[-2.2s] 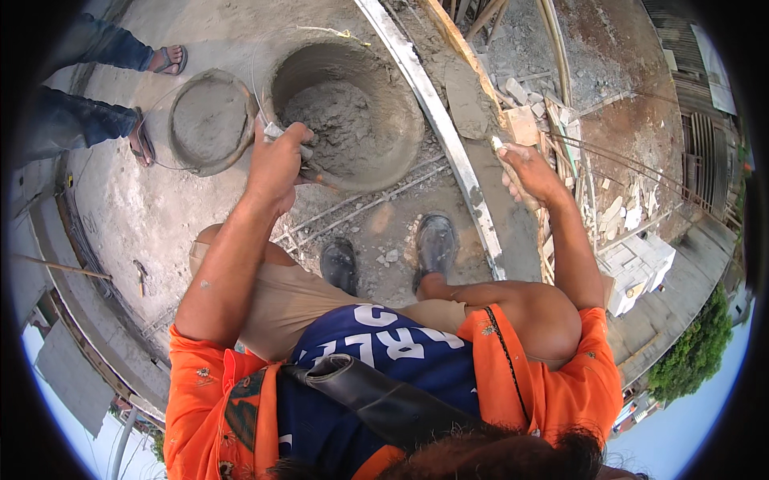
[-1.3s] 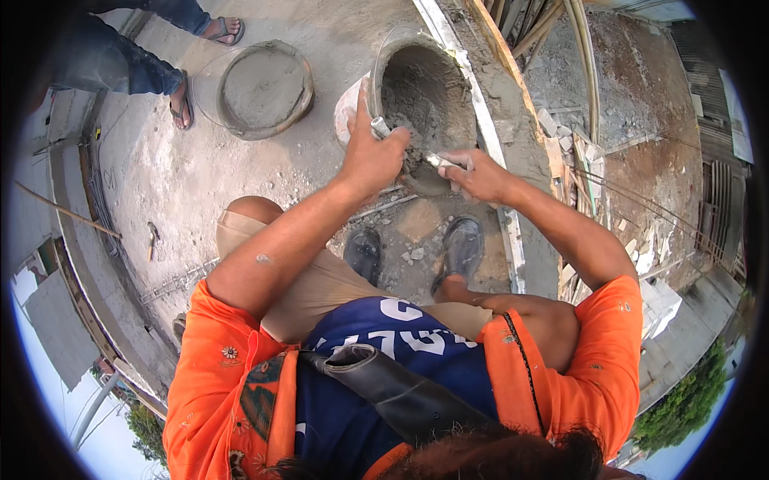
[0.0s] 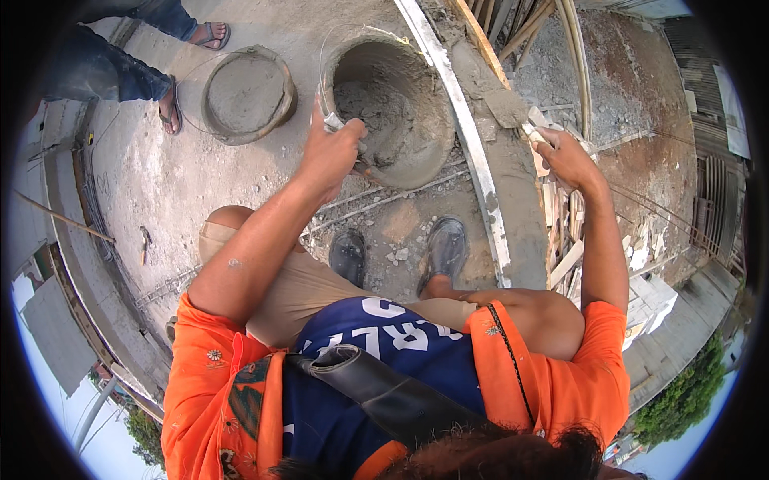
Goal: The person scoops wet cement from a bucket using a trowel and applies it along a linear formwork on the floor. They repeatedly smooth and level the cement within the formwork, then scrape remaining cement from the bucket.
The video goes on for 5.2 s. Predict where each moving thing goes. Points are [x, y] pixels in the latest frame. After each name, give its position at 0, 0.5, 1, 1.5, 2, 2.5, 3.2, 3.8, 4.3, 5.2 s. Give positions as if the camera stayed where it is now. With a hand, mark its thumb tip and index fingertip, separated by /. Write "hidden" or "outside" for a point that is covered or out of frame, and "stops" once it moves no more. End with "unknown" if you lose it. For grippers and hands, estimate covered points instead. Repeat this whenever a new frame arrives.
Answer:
white cement-coated bucket: [387, 110] [396, 123] [392, 112] [388, 112] [388, 112] [387, 112] [385, 115] [384, 114] [383, 110] [378, 111]
wooden-handled trowel: [524, 125] [432, 144] [436, 157] [488, 53] [509, 80] [545, 191] [515, 135] [536, 169] [500, 56] [538, 266]
left hand: [360, 127]/[342, 97] [389, 142]/[349, 93] [371, 134]/[342, 94] [358, 128]/[341, 94] [357, 131]/[342, 101] [354, 128]/[343, 102] [340, 132]/[334, 123] [338, 129]/[332, 119] [344, 124]/[335, 104] [322, 111]/[323, 118]
right hand: [537, 146]/[534, 137] [455, 162]/[457, 153] [463, 184]/[455, 166] [493, 80]/[502, 61] [523, 91]/[526, 99] [563, 208]/[566, 201] [530, 147]/[532, 150] [556, 186]/[560, 174] [524, 62]/[527, 54] [542, 283]/[546, 280]

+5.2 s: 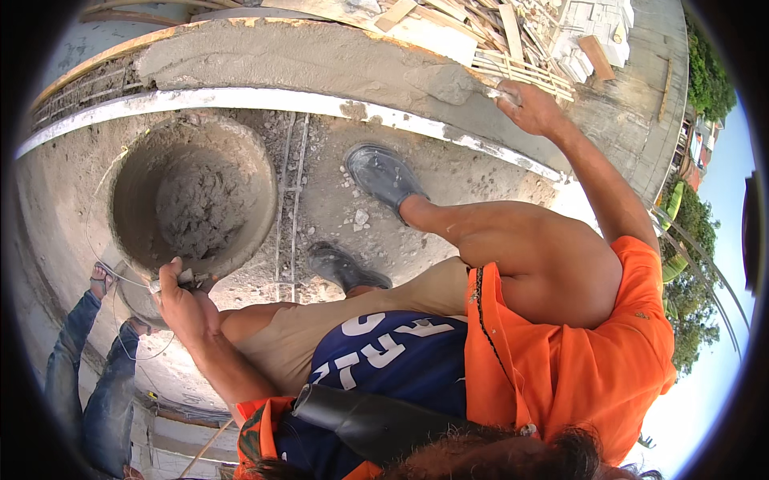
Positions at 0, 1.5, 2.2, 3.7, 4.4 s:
white cement-coated bucket: [192, 196] [191, 189] [189, 198] [183, 220] [182, 205]
wooden-handled trowel: [475, 89] [553, 153] [551, 116] [147, 89] [152, 41]
left hand: [172, 262]/[180, 259] [161, 244]/[166, 242] [170, 248]/[172, 245] [192, 257]/[166, 250] [188, 248]/[161, 240]
right hand: [495, 101]/[498, 91] [560, 170]/[568, 163] [558, 137]/[565, 130] [183, 107]/[177, 87] [160, 42]/[170, 40]

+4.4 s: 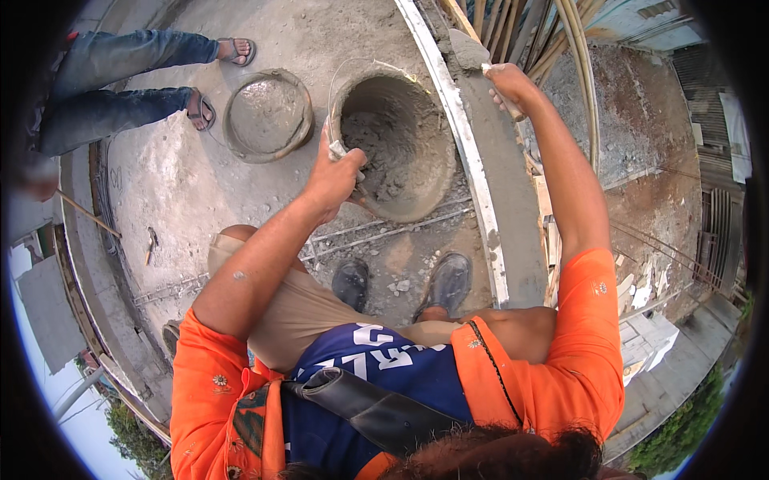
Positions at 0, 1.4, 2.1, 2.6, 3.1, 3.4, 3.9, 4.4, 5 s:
white cement-coated bucket: [392, 143] [396, 149] [397, 157] [389, 146] [378, 151] stops
wooden-handled trowel: [483, 65] [453, 140] [428, 204] [486, 48] [506, 106] [499, 100] [501, 91] [495, 92] [501, 85]
left hand: [363, 159]/[344, 126] [371, 163]/[350, 124] [370, 177]/[344, 136] [356, 162]/[342, 136] [336, 168]/[331, 161] [336, 167]/[332, 162] [337, 166]/[332, 160] [343, 164]/[335, 153] [343, 167]/[334, 148]
right hand: [486, 74]/[484, 78] [484, 164]/[483, 140] [446, 224]/[443, 217] [488, 72]/[493, 62] [519, 112]/[506, 108] [513, 101]/[502, 102] [510, 88]/[503, 92] [504, 92]/[497, 98] [508, 88]/[506, 98]

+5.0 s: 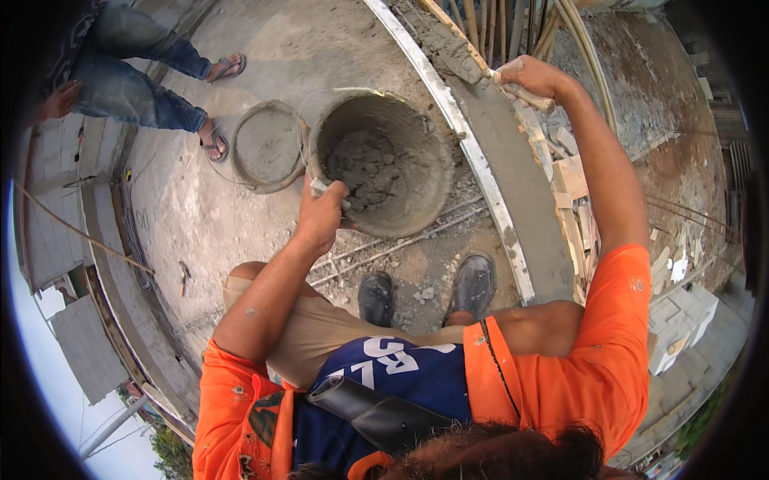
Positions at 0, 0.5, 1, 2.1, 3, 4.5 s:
wooden-handled trowel: [494, 74] [480, 70] [485, 66] [485, 70] [474, 67] [441, 140]
right hand: [501, 77]/[503, 87] [501, 78]/[498, 72] [490, 54]/[487, 63] [492, 60]/[486, 71] [482, 76]/[487, 78] [468, 162]/[456, 144]

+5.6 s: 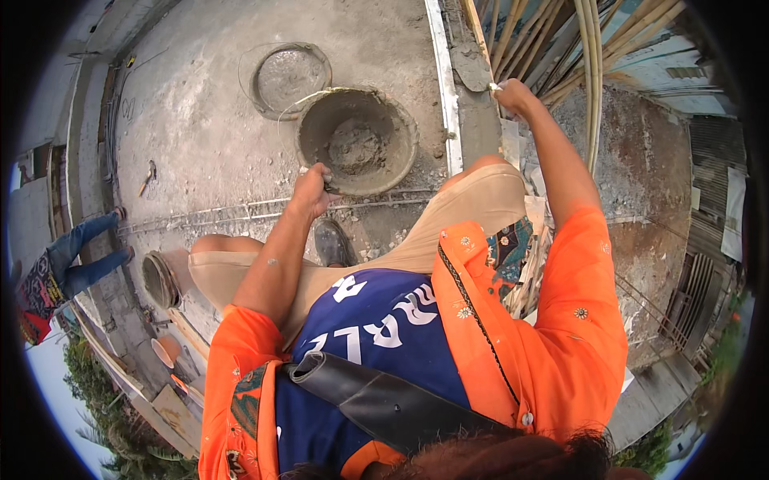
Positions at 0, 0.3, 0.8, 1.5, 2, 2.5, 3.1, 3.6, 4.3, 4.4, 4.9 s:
white cement-coated bucket: [357, 140] [354, 138] [355, 138] [355, 139] [352, 139] [356, 137] [360, 131] [371, 126] [378, 121] [386, 116] [386, 110]
wooden-handled trowel: [487, 83] [493, 97] [486, 63] [498, 71] [488, 94] [480, 82] [499, 104] [500, 72] [398, 131] [419, 102] [412, 125]
left hand: [327, 167]/[332, 169] [325, 166]/[331, 166] [324, 166]/[330, 168] [323, 169]/[328, 172] [322, 167]/[327, 170] [328, 164]/[332, 165] [335, 151]/[332, 147] [346, 146]/[337, 136] [362, 140]/[348, 102] [365, 141]/[352, 99] unknown
right hand: [499, 96]/[503, 101] [511, 106]/[511, 99] [505, 80]/[505, 73] [498, 85]/[503, 88] [493, 105]/[501, 109] [484, 95]/[492, 100] [509, 121]/[516, 112] [507, 91]/[513, 85] [426, 146]/[421, 127] [432, 128]/[431, 110] [419, 145]/[422, 142]

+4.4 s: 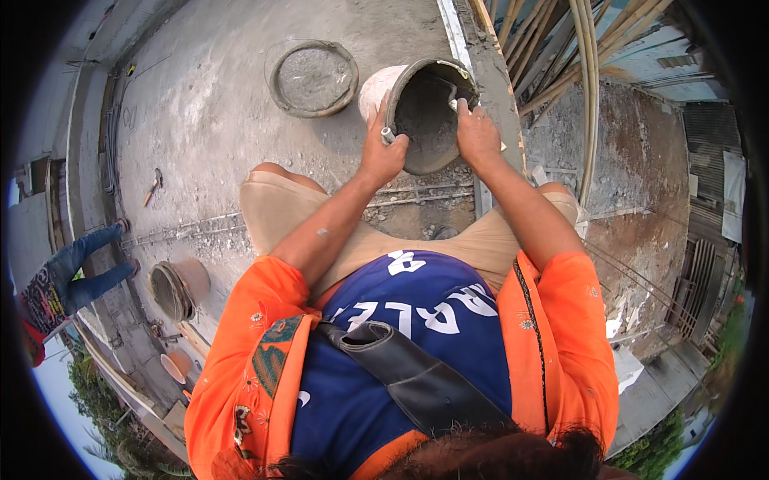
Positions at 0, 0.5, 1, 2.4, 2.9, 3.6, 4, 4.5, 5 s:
white cement-coated bucket: [423, 114] [421, 109] [419, 104] [439, 79] hidden hidden hidden outside outside
wooden-handled trowel: [449, 102] [439, 126] [423, 136] [498, 113] hidden hidden hidden outside outside
right hand: [463, 128]/[461, 110] [448, 145]/[450, 143] [424, 152]/[426, 154] [516, 150]/[522, 141] unknown

